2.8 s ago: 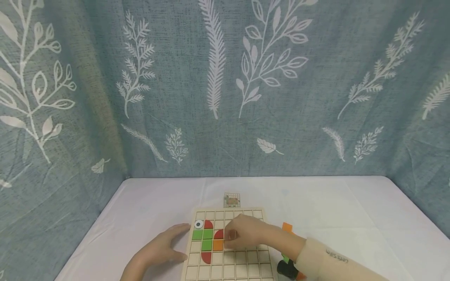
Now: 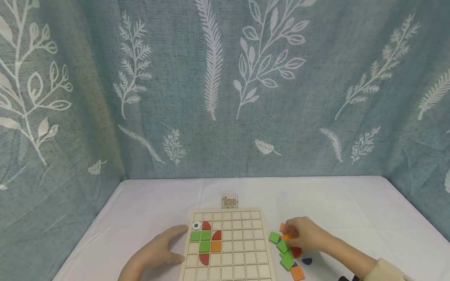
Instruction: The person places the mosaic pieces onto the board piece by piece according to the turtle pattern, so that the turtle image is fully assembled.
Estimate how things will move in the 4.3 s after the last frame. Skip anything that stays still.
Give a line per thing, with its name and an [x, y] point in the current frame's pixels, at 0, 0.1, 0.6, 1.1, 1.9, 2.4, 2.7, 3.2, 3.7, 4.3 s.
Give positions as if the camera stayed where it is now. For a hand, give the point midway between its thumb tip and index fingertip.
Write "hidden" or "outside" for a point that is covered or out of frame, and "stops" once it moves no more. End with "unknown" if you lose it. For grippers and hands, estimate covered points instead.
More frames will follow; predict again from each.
orange square tile: [288, 237] [288, 237] [288, 237] [289, 236] [277, 232] [257, 233] [247, 236] [235, 242] [226, 249] [217, 256]
right hand: [273, 237] [273, 237] [274, 239] [275, 237] [264, 233] [244, 233] [235, 236] [222, 242] [213, 250] [205, 255]

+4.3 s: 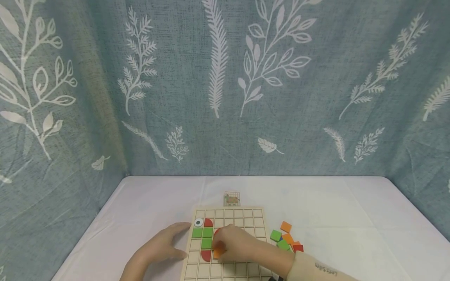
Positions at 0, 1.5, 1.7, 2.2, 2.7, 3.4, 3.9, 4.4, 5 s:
right hand: [207, 251] [203, 251] [204, 250] [223, 241] [249, 229] [261, 235] stops

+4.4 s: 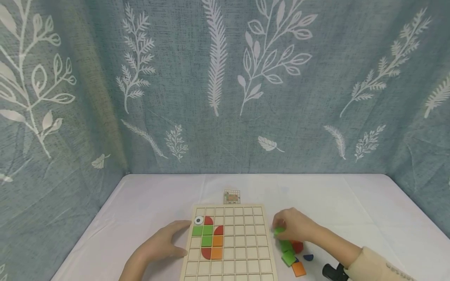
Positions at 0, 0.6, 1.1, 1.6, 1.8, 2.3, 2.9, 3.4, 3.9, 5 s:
green square tile: [278, 231] [275, 229] [259, 227] [244, 227] [235, 229] [228, 229] stops
right hand: [265, 232] [263, 230] [246, 227] [231, 227] [222, 228] [215, 230] [217, 230] [219, 230] [219, 225] [248, 226]

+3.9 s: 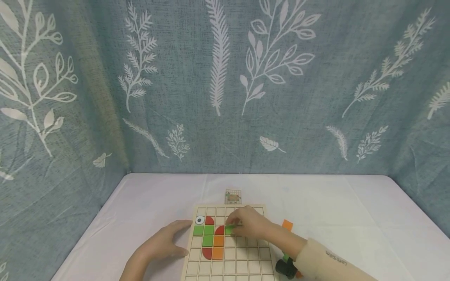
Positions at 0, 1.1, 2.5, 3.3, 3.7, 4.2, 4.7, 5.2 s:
orange square tile: hidden hidden [288, 235] [293, 231] [298, 236] [285, 233] [258, 234] [240, 237]
right hand: [220, 225] [249, 227] [274, 236] [280, 234] [286, 237] [272, 234] [246, 234] [229, 236]

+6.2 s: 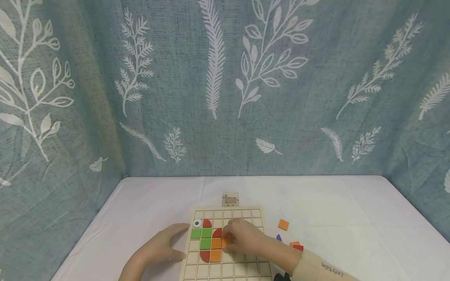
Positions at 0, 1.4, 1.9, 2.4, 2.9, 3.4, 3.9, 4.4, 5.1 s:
right hand: [215, 241] [216, 248] [228, 250] [252, 245] [263, 245] [266, 251] [267, 250] stops

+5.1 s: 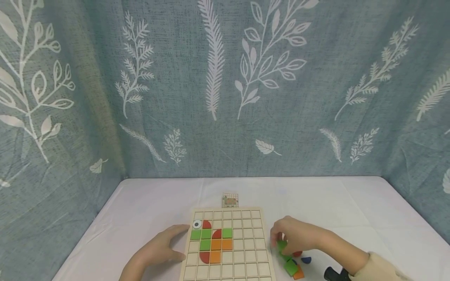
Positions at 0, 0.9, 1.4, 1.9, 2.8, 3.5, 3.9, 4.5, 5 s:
green square tile: [282, 246] [244, 246] [232, 249] [227, 253] [227, 255] stops
right hand: [268, 248] [229, 248] [217, 251] [212, 256] [213, 254] [244, 238] [261, 234] [271, 227] [270, 221]

